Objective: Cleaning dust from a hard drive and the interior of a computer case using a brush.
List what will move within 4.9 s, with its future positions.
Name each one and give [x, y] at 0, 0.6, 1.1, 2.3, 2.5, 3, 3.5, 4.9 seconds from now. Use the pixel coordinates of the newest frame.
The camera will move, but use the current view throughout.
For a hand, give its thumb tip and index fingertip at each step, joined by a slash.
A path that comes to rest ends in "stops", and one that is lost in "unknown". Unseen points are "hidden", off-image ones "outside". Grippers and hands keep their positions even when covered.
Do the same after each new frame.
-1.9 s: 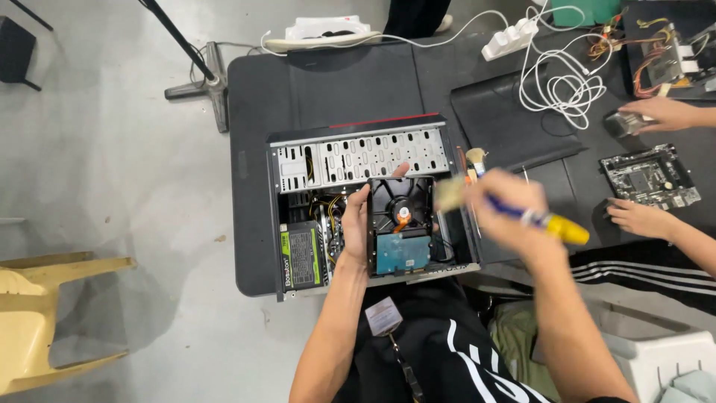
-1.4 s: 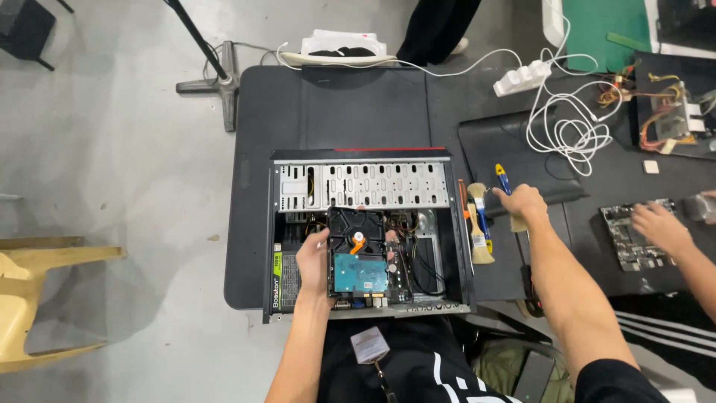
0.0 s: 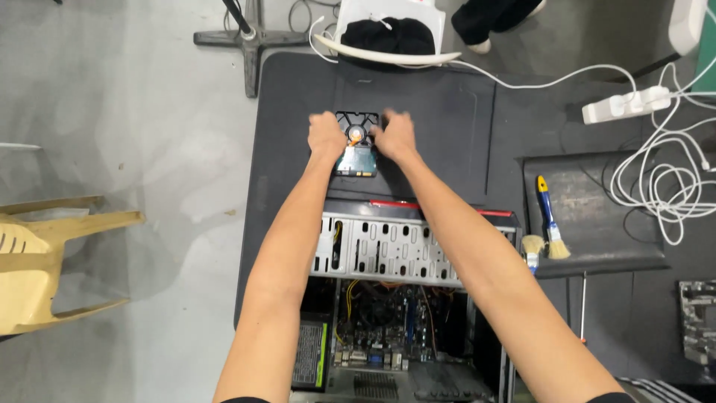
left hand: [335, 131]/[329, 121] [305, 303]/[294, 282] [427, 297]/[432, 285] [429, 275]/[432, 277] [428, 276]/[431, 277] [430, 270]/[431, 268] [428, 271]/[430, 269] [437, 257]/[432, 255]
right hand: [374, 126]/[386, 113] [549, 357]/[545, 359] [447, 297]/[449, 295] [446, 279]/[442, 273] [448, 282]/[443, 276] [447, 282]/[447, 277] [451, 282]/[453, 277] [448, 274]/[449, 278]

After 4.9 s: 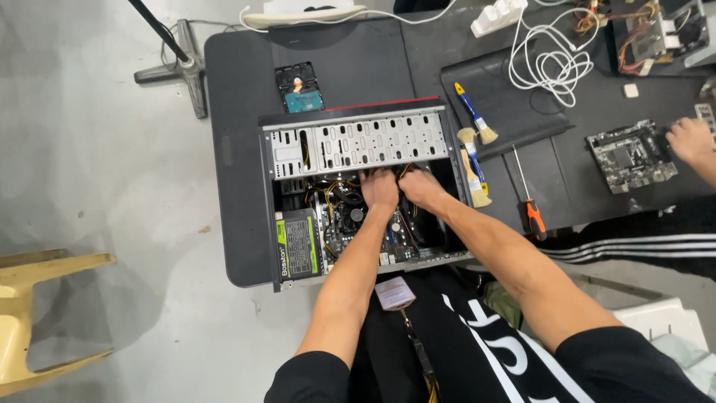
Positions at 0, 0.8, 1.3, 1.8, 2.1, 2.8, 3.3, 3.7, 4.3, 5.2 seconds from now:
round brush with blue and yellow handle: [474, 160] [474, 160] [474, 160] [474, 160] [474, 160] [475, 166] [554, 173] [559, 174] [532, 181] [542, 207]
black SATA data cable: hidden hidden hidden [425, 213] [418, 210] [392, 202] [405, 205] [454, 234] [430, 238] [404, 224]
left hand: [392, 180]/[389, 181] [386, 180]/[389, 182] [403, 184]/[398, 180] [450, 198]/[459, 188] [419, 213]/[433, 204] [393, 203]/[415, 191] [416, 212]/[425, 193] [476, 203]/[475, 153] [452, 203]/[459, 149] [428, 198]/[435, 183]
right hand: [404, 186]/[407, 192] [408, 188]/[409, 193] [417, 183]/[415, 180] [494, 169]/[503, 160] [491, 192]/[493, 190] [477, 186]/[482, 183] [566, 172]/[570, 174] [589, 157]/[582, 157] [588, 163]/[582, 161] [592, 199]/[588, 189]

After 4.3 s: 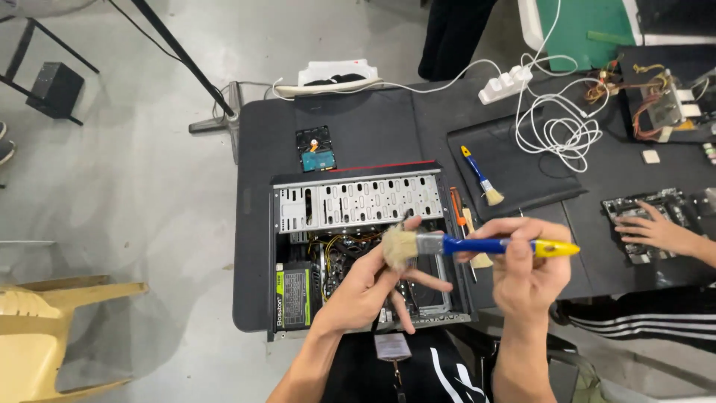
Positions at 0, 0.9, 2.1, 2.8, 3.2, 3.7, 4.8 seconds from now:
round brush with blue and yellow handle: [479, 246] [478, 273] [556, 217] [551, 230] [532, 268] [519, 257] [536, 259]
black SATA data cable: [385, 293] [367, 278] [306, 323] [372, 280] [374, 273] [421, 269] [418, 267]
left hand: [406, 262]/[416, 213] [389, 255]/[397, 241] [399, 263]/[401, 254] [407, 265]/[409, 256] [408, 267]/[410, 258] [412, 268]/[410, 274] [432, 269]/[440, 257]
right hand: [532, 232]/[531, 230] [527, 268]/[527, 258] [583, 243]/[587, 242] [584, 245]/[587, 249] [579, 242]/[566, 247] [502, 225]/[498, 231] [532, 249]/[528, 241]

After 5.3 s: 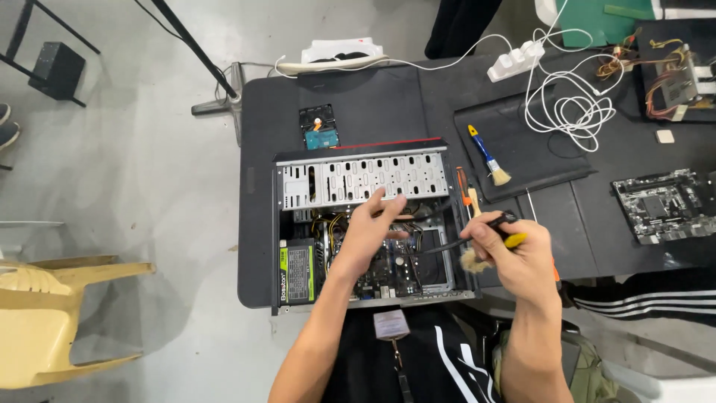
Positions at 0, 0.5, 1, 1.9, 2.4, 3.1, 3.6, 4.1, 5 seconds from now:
flat brush with blue and yellow handle: [488, 154] [488, 154] [488, 154] [498, 145] [579, 157] [620, 284] [615, 307] [556, 240] [491, 249]
round brush with blue and yellow handle: [494, 250] [489, 277] [528, 221] [479, 187] stops
black SATA data cable: [442, 247] [390, 348] [405, 307] [391, 259] [381, 240] [333, 272] [332, 270] [332, 271] [315, 266]
left hand: [408, 199]/[378, 190] [425, 251]/[439, 261] [389, 228]/[407, 251] [409, 210]/[423, 215] [438, 217]/[449, 205] [398, 230]/[418, 221] [400, 235]/[421, 233] [399, 242]/[418, 246] [388, 226]/[408, 220]
right hand: [472, 223]/[463, 239] [453, 279]/[447, 291] [520, 200]/[507, 187] [495, 168]/[504, 164] [516, 180]/[536, 166] [473, 252]/[499, 237] [472, 262]/[499, 253] [466, 226]/[485, 223] [449, 262]/[475, 249]

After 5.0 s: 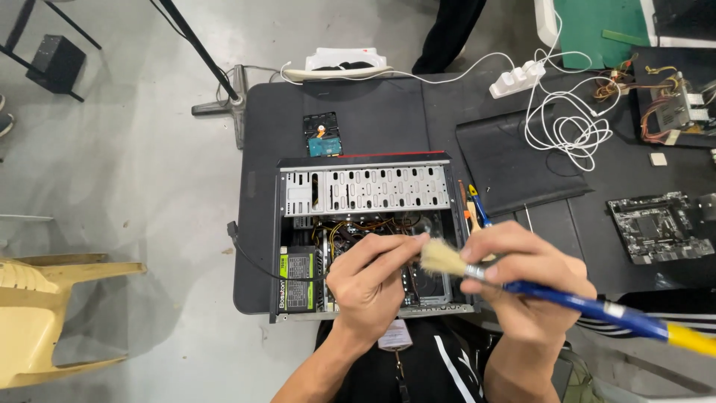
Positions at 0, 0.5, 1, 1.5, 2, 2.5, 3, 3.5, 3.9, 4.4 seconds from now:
flat brush with blue and yellow handle: [559, 298] [574, 272] [551, 232] [474, 210] [525, 172] [488, 178] [501, 187] [609, 215] [521, 268] [573, 212]
black SATA data cable: [324, 279] [327, 287] [361, 276] [403, 309] [448, 274] [413, 241] [407, 282] [389, 264] [386, 274] [392, 262]
left hand: [399, 241]/[420, 237] [401, 245]/[421, 241] [412, 242]/[425, 234] [449, 231]/[435, 203] [456, 300]/[481, 289] [429, 260]/[438, 233] [433, 267]/[446, 274] [426, 235]/[440, 209] [427, 232]/[438, 210] [426, 237]/[435, 207]
right hand: [461, 281]/[488, 270] [486, 260]/[516, 252] [476, 216]/[496, 217] [451, 214]/[440, 217] [495, 168]/[488, 175] [457, 183]/[448, 179] [463, 200]/[455, 200] [613, 214]/[543, 193] [466, 240]/[454, 238] [539, 195]/[517, 217]

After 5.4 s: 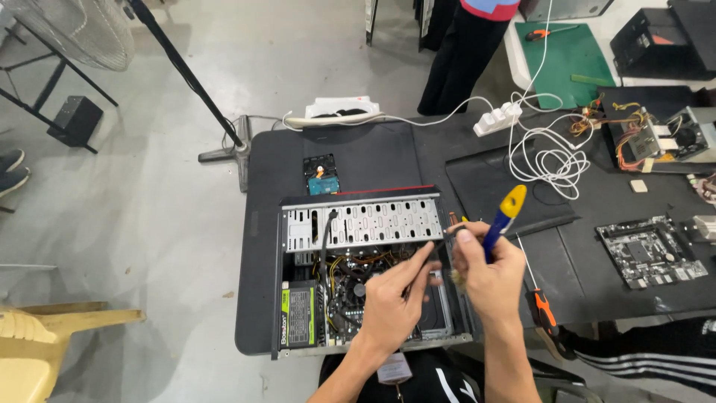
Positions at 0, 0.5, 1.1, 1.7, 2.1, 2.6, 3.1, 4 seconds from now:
flat brush with blue and yellow handle: [492, 235] [564, 245] [497, 262] [485, 260] [486, 256] [505, 252] [514, 248] [545, 324]
black SATA data cable: [405, 285] [405, 250] [413, 264] [398, 262] [397, 271] [408, 269] [404, 269] [436, 279]
left hand: [429, 272]/[433, 245] [418, 254]/[423, 223] [420, 265]/[421, 228] [406, 250]/[417, 214] [409, 255]/[413, 217] [418, 263]/[420, 223] [416, 265]/[431, 243] [438, 280]/[448, 282]
right hand: [465, 232]/[455, 236] [552, 238]/[506, 229] [477, 253]/[457, 247] [461, 250]/[447, 240] [460, 244]/[448, 234] [484, 235]/[475, 225] [501, 235]/[485, 227] [472, 273]/[501, 269]

